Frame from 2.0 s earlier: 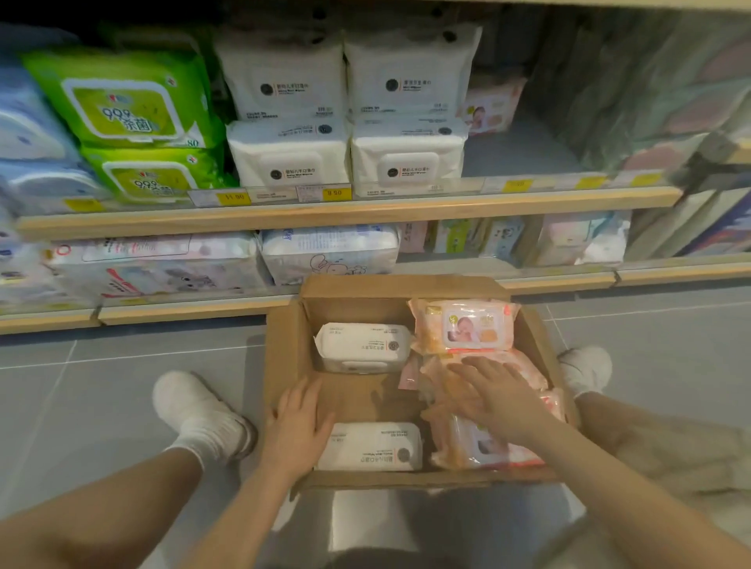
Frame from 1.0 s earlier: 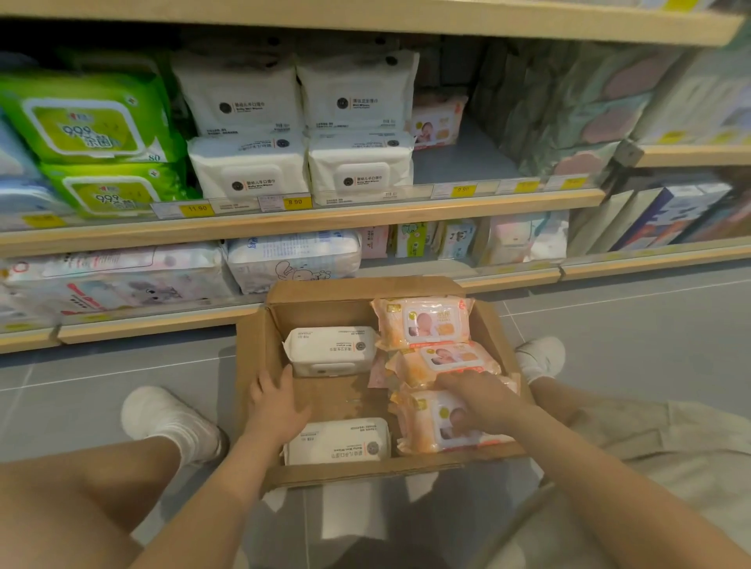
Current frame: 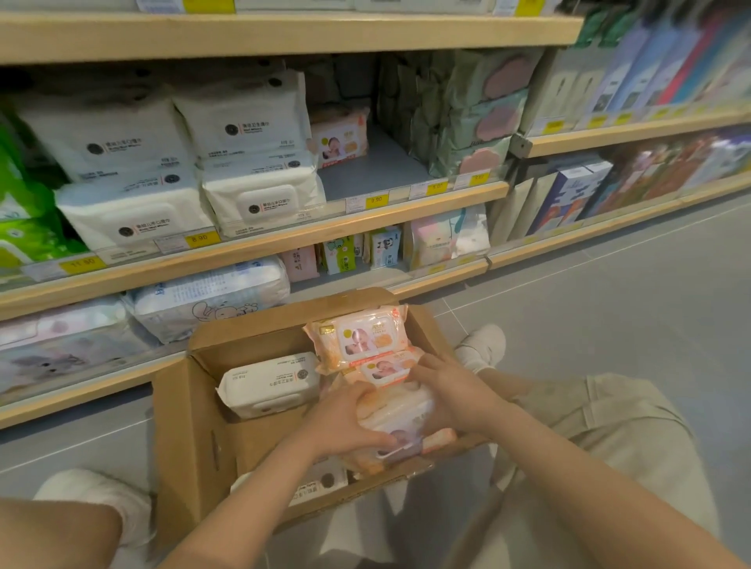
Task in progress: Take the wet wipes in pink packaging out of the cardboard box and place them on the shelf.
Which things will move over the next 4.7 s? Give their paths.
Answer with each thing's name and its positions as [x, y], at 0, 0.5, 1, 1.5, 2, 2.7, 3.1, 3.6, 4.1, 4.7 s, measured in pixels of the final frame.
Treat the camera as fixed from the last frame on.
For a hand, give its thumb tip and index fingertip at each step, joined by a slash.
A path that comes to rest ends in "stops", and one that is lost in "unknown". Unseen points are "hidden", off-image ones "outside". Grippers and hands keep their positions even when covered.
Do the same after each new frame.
pink baby wipes pack: [391, 420] [284, 391] [270, 395] [258, 386] [247, 256] [283, 204] [283, 202] [304, 211] [363, 143] [357, 180]
pink baby wipes pack: [360, 337] [355, 336] [362, 342] [371, 337] [394, 223] [361, 164] [355, 157] [349, 144] stops
left hand: [402, 442]/[379, 387] [294, 417]/[270, 376] [279, 414]/[254, 390] [267, 408]/[241, 371] [247, 287]/[224, 242] [280, 218]/[260, 168] [282, 217]/[260, 168] [312, 229]/[293, 184] [311, 141]/[301, 149] [316, 175]/[306, 159]
right hand: [415, 433]/[402, 379] [366, 352]/[357, 319] [355, 346]/[345, 314] [359, 354]/[349, 314] [381, 243]/[380, 196] [349, 175]/[347, 146] [335, 165]/[331, 131] [324, 219]/[305, 166] [392, 156]/[378, 105] [370, 161]/[390, 123]

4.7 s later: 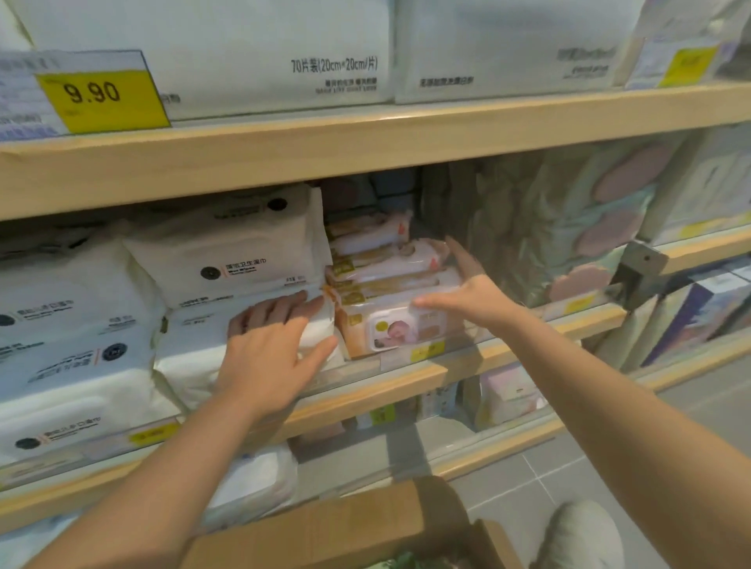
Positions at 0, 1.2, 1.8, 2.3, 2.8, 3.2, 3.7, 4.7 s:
left hand: [332, 337]/[322, 300] [327, 334]/[321, 287] [331, 343]/[312, 290] outside outside outside outside outside
right hand: [416, 297]/[445, 238] [358, 335]/[345, 292] [362, 329]/[366, 277] outside outside outside outside outside

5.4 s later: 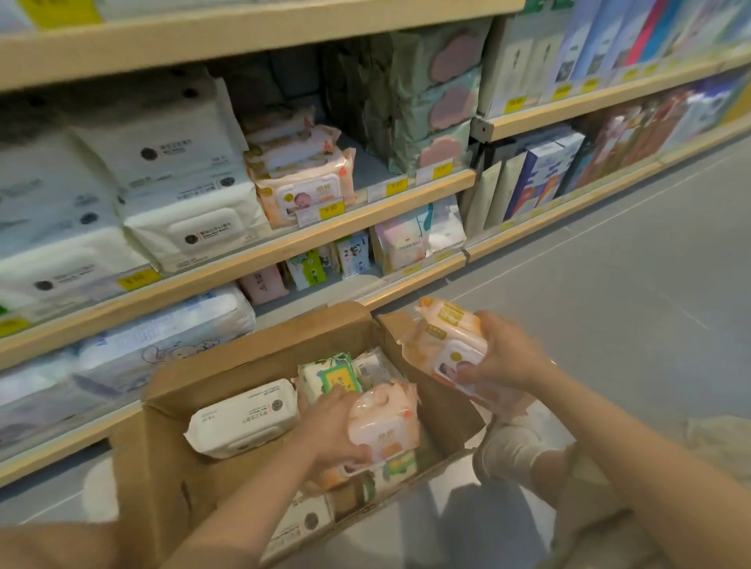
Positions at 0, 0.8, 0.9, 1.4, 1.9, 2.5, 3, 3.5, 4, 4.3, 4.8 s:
pink baby wipes pack: [466, 357] [335, 143] [314, 121] [292, 126] [284, 117] [288, 121] [280, 95] stops
pink baby wipes pack: [366, 433] [206, 221] [209, 209] [228, 226] [229, 226] [231, 227] [255, 197] [290, 129] [292, 141] stops
left hand: [376, 456]/[362, 390] [216, 251]/[201, 194] [219, 233]/[205, 183] [234, 248]/[224, 210] [234, 249]/[229, 207] [234, 250]/[229, 204] [261, 227]/[254, 183] [278, 144]/[248, 153] [272, 142]/[231, 132] [267, 143]/[225, 134] [242, 250]/[210, 208]
right hand: [449, 375]/[462, 327] [326, 180]/[320, 111] [313, 154]/[296, 85] [292, 144]/[271, 93] [287, 145]/[261, 79] [300, 140]/[300, 105] [278, 235]/[273, 171] [320, 142]/[332, 114] [319, 146]/[317, 141] [323, 144]/[329, 124] [333, 274]/[335, 244]

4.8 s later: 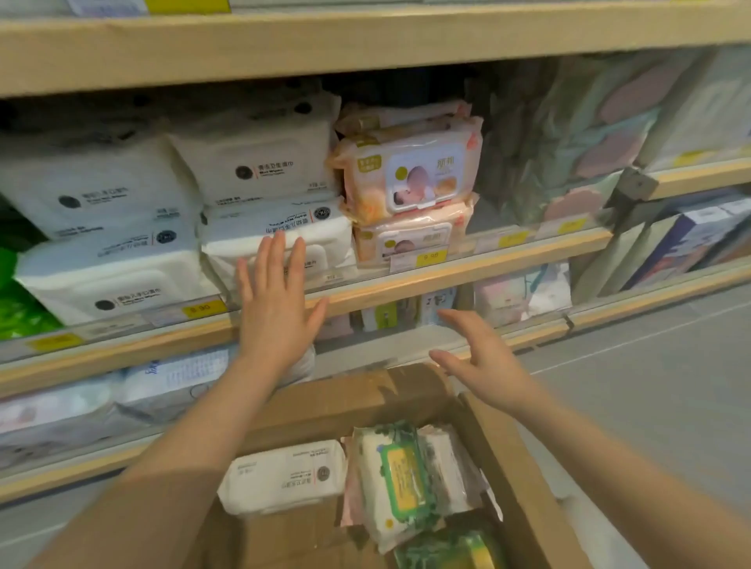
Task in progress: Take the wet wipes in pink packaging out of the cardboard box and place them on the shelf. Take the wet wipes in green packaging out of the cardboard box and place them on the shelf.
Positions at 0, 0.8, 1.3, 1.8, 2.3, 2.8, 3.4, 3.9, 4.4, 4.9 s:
green leaf-patterned wipes pack: [397, 481] [380, 472] [385, 487] outside [363, 554] outside [605, 516] [586, 505] [588, 506] [598, 490]
green leaf-patterned wipes pack: [449, 553] [449, 553] [449, 553] [449, 553] [449, 553] [449, 553] outside outside outside [427, 560]
left hand: [325, 297]/[298, 242] [299, 558]/[305, 474] [310, 498]/[302, 444] [391, 539]/[368, 479] [368, 542]/[334, 421] [484, 564]/[436, 432] outside/[463, 537] outside/[450, 532] outside/[463, 531] outside/[456, 496]
right hand: [432, 348]/[436, 307] [362, 489]/[414, 429] [384, 519]/[408, 430] outside/[368, 449] [398, 537]/[427, 399] outside/[461, 410] [590, 553]/[585, 447] [574, 543]/[580, 450] [576, 546]/[579, 454] [576, 517]/[588, 418]

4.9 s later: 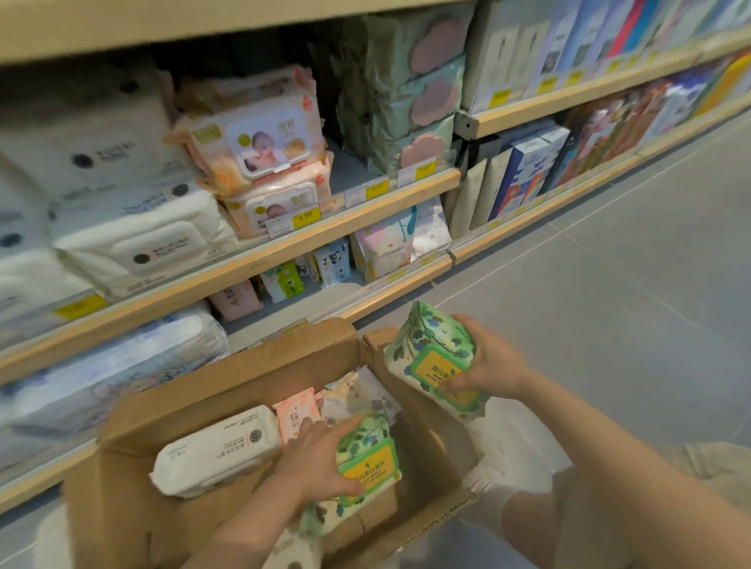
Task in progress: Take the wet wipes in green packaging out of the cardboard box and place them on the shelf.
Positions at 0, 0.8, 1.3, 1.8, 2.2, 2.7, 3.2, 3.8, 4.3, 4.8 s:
green leaf-patterned wipes pack: [437, 361] [402, 193] [365, 132] [362, 146] [355, 149] [351, 151] [352, 151] [355, 125] [360, 154] [360, 154]
green leaf-patterned wipes pack: [352, 469] [164, 181] [191, 143] [100, 158] [109, 155] [108, 156] [103, 163] [357, 202] [455, 183] [446, 190]
left hand: [364, 488]/[362, 410] [194, 239]/[166, 133] [206, 197]/[195, 111] [131, 200]/[109, 139] [133, 200]/[106, 107] [136, 197]/[103, 114] [136, 204]/[102, 147] [370, 252]/[369, 164] [370, 182]/[363, 115] [368, 175]/[365, 111]
right hand: [435, 389]/[444, 319] [402, 227]/[403, 145] [369, 153]/[345, 89] [365, 165]/[333, 116] [354, 159]/[323, 118] [358, 156]/[336, 128] [344, 164]/[321, 123] [373, 253]/[372, 182] [453, 209]/[477, 176] [446, 214]/[469, 179]

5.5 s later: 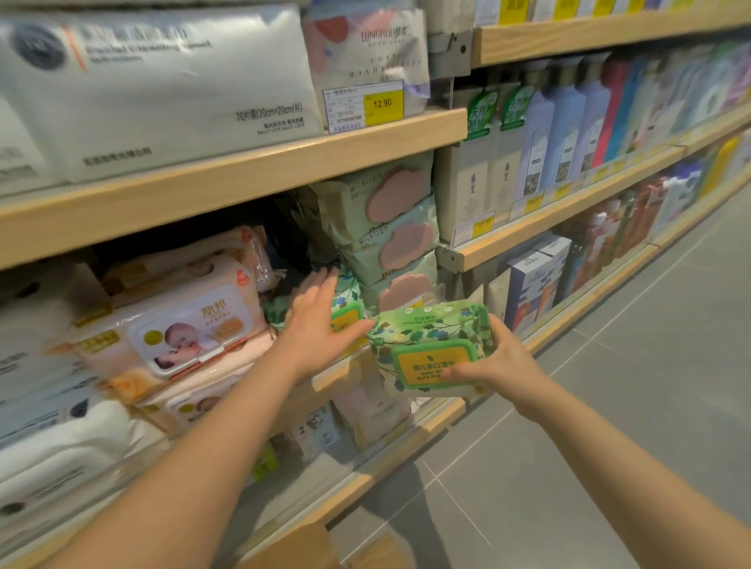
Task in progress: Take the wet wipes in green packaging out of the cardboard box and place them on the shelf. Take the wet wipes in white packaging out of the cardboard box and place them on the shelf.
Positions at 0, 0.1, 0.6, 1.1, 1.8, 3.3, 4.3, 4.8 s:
green leaf-patterned wipes pack: [319, 305] [320, 324] stops
green leaf-patterned wipes pack: [432, 347] [417, 352] [345, 379] [294, 281] [306, 280] [306, 271] stops
left hand: [375, 322]/[334, 267] [393, 363]/[343, 292] [362, 424]/[300, 349] [180, 328]/[160, 369] [190, 323]/[177, 291] outside outside outside
right hand: [442, 378]/[455, 323] [441, 386]/[440, 325] [348, 448]/[295, 326] [307, 298]/[234, 238] [270, 316]/[271, 239] outside outside outside

